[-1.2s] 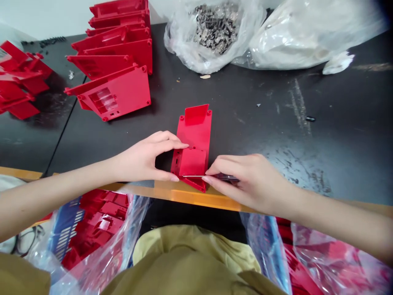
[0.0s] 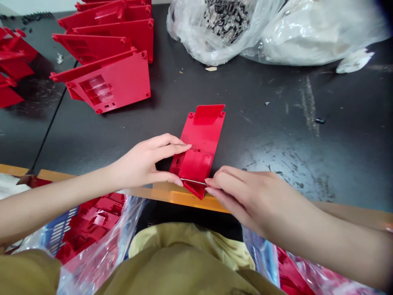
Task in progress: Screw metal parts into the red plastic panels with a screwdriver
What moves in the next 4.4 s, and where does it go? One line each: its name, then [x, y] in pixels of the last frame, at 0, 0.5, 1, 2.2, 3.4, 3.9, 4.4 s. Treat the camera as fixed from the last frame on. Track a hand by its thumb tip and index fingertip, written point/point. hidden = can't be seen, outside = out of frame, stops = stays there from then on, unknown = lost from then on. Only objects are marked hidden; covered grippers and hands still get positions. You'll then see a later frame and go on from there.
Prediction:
thin dark-handled screwdriver: [210, 184] [210, 185] [211, 185] [211, 181] [233, 181] [232, 184] [231, 183]
left hand: [182, 184]/[193, 148] [180, 180]/[191, 148] [181, 177]/[195, 149] [185, 172]/[192, 150] [202, 186]/[195, 152] [204, 187]/[198, 156] [203, 185]/[197, 159]
right hand: [213, 185]/[217, 196] [211, 187]/[213, 196] [211, 184]/[211, 192] [205, 179]/[214, 191] [226, 183]/[224, 184] [227, 181]/[230, 189] [228, 181]/[234, 191]

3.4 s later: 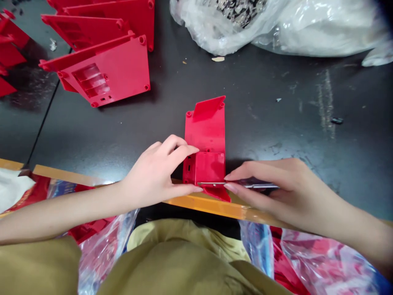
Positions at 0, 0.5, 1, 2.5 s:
left hand: [202, 189]/[196, 151] [204, 191]/[200, 156] [203, 188]/[198, 159] [204, 185]/[194, 158]
right hand: [228, 187]/[226, 188] [230, 185]/[232, 192] [230, 185]/[236, 195] [229, 185]/[244, 195]

